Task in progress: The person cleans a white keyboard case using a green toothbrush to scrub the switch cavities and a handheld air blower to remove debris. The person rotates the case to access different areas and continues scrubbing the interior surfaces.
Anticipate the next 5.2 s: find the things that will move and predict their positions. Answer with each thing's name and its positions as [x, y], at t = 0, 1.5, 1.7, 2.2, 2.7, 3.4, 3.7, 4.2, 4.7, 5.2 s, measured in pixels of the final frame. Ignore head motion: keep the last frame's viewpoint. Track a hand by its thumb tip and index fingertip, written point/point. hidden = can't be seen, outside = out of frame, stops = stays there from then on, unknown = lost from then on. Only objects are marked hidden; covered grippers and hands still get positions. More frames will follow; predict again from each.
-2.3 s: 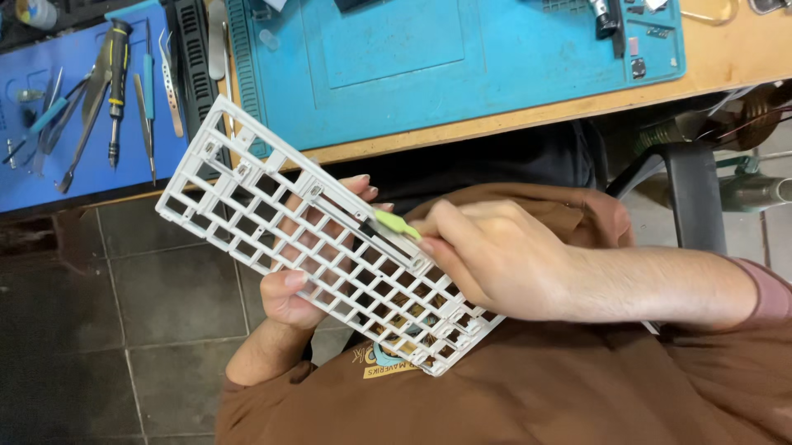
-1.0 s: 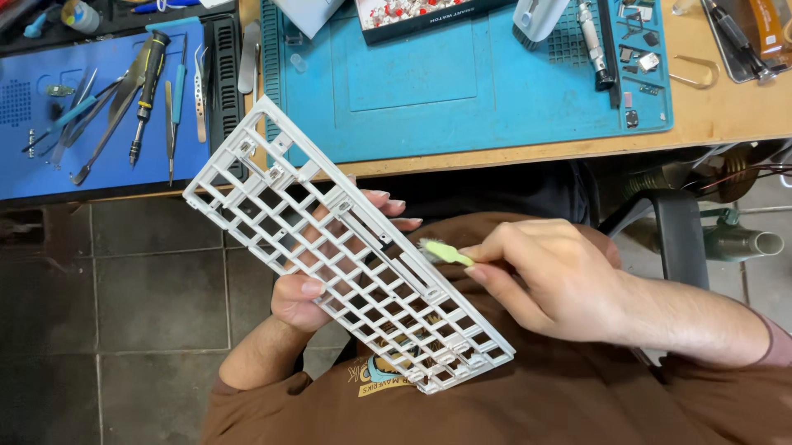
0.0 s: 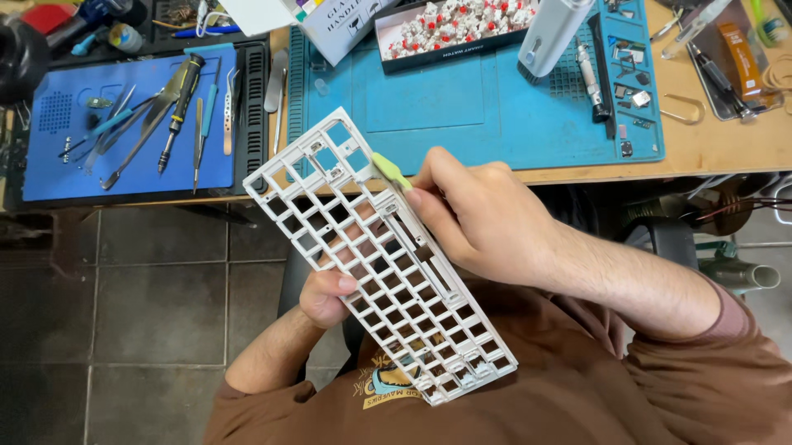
white keyboard case plate: [377, 260] [393, 260] [349, 237] [415, 270] [429, 271] [430, 259] [426, 262] [417, 255] stops
green toothbrush: [398, 178] [415, 76] [423, 96] [507, 132] [442, 175] [485, 145] [485, 147] [509, 206] [502, 171] [532, 138]
left hand: [353, 286]/[389, 210] [362, 287]/[431, 231] [325, 272]/[393, 206] [368, 300]/[464, 243] [391, 287]/[478, 240] [394, 258]/[469, 233] [386, 264]/[471, 241] [364, 239]/[473, 253] [370, 234]/[472, 242] [382, 251]/[459, 234]
right hand: [416, 202]/[426, 201] [432, 84]/[433, 85] [442, 100]/[437, 101] [541, 121]/[526, 115] [457, 180]/[454, 171] [504, 152]/[534, 144] [501, 160]/[510, 153] [531, 207]/[534, 191] [512, 172]/[527, 161] [542, 142]/[557, 141]

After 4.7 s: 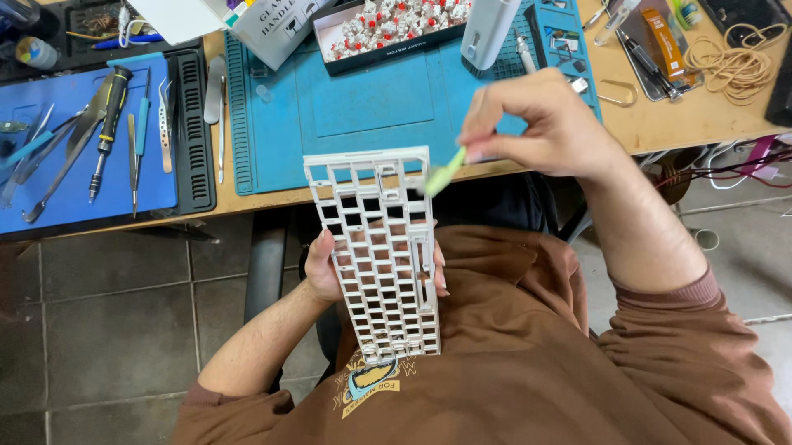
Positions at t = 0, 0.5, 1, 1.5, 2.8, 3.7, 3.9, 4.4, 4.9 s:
white keyboard case plate: [382, 257] [381, 257] [388, 255] [389, 258] [396, 258] [406, 250] stops
green toothbrush: [453, 166] [478, 130] [477, 141] [482, 135] [477, 154] [341, 202] [345, 187] [346, 176] [348, 204]
left hand: [326, 242]/[432, 239] [342, 257]/[419, 232] [353, 264]/[424, 236] [360, 263]/[423, 233] [372, 266]/[424, 234] [418, 265]/[449, 254] [415, 268]/[444, 258] [417, 267]/[445, 253] [414, 268]/[455, 270]
right hand: [463, 166]/[476, 153] [488, 133]/[503, 131] [479, 143]/[497, 142] [490, 143]/[506, 143] [485, 157]/[501, 153] [327, 176]/[339, 171] [333, 160]/[352, 152] [337, 144]/[359, 135] [342, 185]/[364, 169]

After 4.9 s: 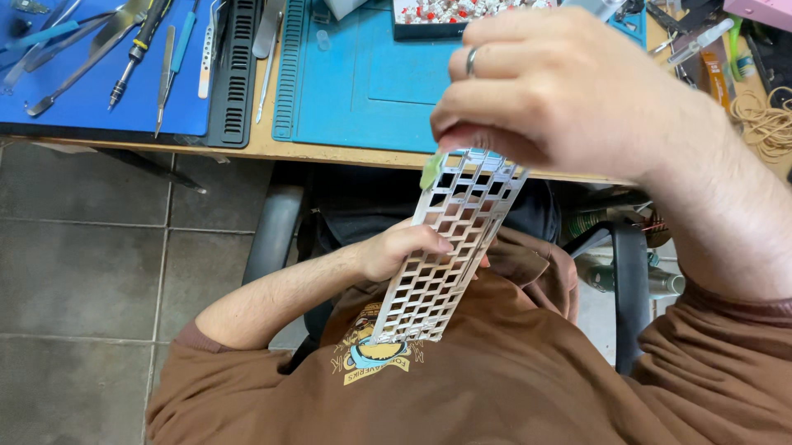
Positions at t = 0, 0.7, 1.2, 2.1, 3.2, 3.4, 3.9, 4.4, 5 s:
white keyboard case plate: [445, 231] [449, 229] [437, 239] [445, 199] [359, 168] [361, 179] stops
green toothbrush: [432, 168] [459, 99] [417, 189] [391, 267] [466, 176] [444, 195] [452, 186] [486, 163] [484, 170]
left hand: [450, 252]/[486, 262] [432, 207]/[489, 217] [399, 174]/[490, 241] [441, 201]/[459, 154] [358, 259]/[318, 148] [366, 269]/[318, 167] [363, 268]/[313, 168] [360, 267]/[310, 180] [356, 257]/[304, 193]
right hand: [433, 147]/[456, 136] [483, 78]/[502, 76] [414, 170]/[434, 157] [537, 258]/[521, 241] [465, 201]/[479, 197] [446, 214]/[460, 208] [448, 209]/[462, 210] [479, 192]/[491, 191] [485, 198]/[494, 203]

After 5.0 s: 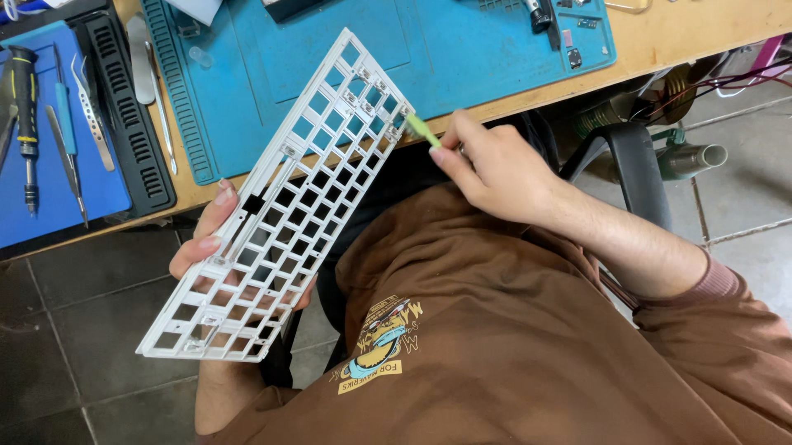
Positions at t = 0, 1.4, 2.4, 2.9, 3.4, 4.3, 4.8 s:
white keyboard case plate: [282, 210] [281, 204] [284, 217] [280, 214] [273, 222] [300, 227] [299, 230]
green toothbrush: [428, 133] [397, 135] [388, 127] [378, 173] [330, 228] [310, 202] [310, 223]
left hand: [316, 284]/[225, 249] [321, 287]/[213, 232] [322, 295]/[220, 238] [314, 301]/[214, 237] [302, 318]/[222, 249] [307, 295]/[265, 223] [255, 262]/[269, 200]
right hand: [439, 165]/[453, 165] [415, 163]/[431, 158] [404, 149]/[425, 150] [399, 193]/[415, 186] [350, 230]/[368, 221] [332, 218]/[355, 209] [332, 245]/[354, 235]

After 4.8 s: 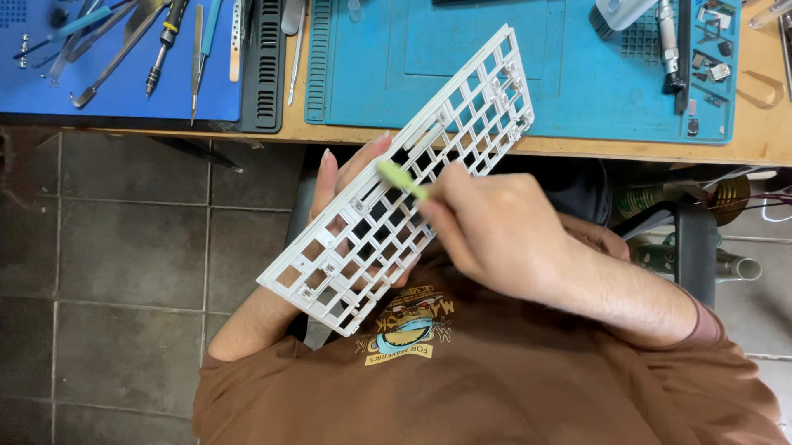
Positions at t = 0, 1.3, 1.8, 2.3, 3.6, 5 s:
white keyboard case plate: [402, 188] [415, 188] [422, 198] [340, 186] [368, 172] [352, 170]
green toothbrush: [411, 185] [334, 300] [392, 269] [606, 70] [566, 86] [566, 86]
white and gray handheld cleaning tool: [622, 12] [622, 12] [622, 12] [622, 12] [537, 185] [541, 159]
left hand: [356, 202]/[383, 151] [411, 219]/[356, 176] [414, 237]/[395, 209] [320, 182]/[344, 117] [413, 242]/[325, 153] [400, 232]/[310, 133]
right hand: [428, 212]/[449, 210] [364, 328]/[397, 319] [408, 320]/[434, 315] [611, 93]/[631, 78] [534, 211]/[544, 169] [537, 184]/[554, 146]

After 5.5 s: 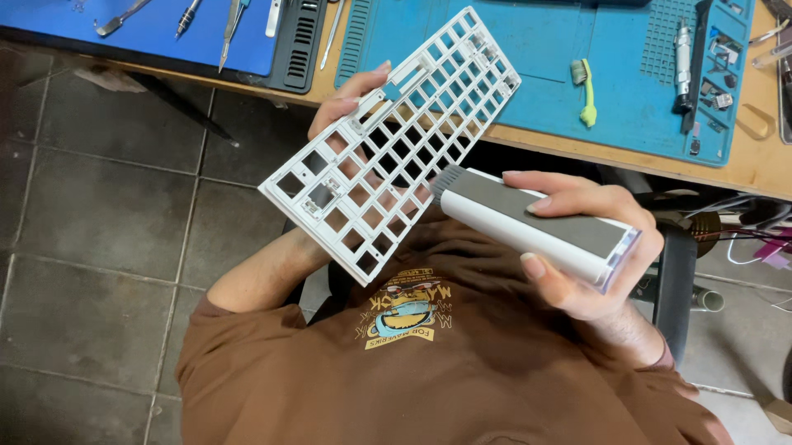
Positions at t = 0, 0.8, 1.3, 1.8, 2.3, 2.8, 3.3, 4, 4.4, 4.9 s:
white keyboard case plate: [394, 146] [428, 148] [455, 154] [455, 158] [440, 176] [443, 164] [425, 135] [395, 127] [400, 130] [400, 135]
white and gray handheld cleaning tool: [532, 227] [513, 368] [459, 383] [554, 156] outside outside outside [583, 77] [542, 97] [543, 95]
left hand: [421, 200]/[360, 111] [461, 215]/[409, 123] [476, 213]/[459, 143] [472, 185]/[465, 126] [469, 189]/[447, 102] [465, 192]/[445, 142] [453, 180]/[418, 107] [386, 78]/[404, 49] [451, 174]/[406, 89] [449, 203]/[401, 103]
right hand: [532, 263]/[543, 215] outside/[520, 393] outside [537, 207]/[588, 106] outside outside outside [578, 89]/[605, 48] [547, 122]/[568, 72] [520, 130]/[563, 80]

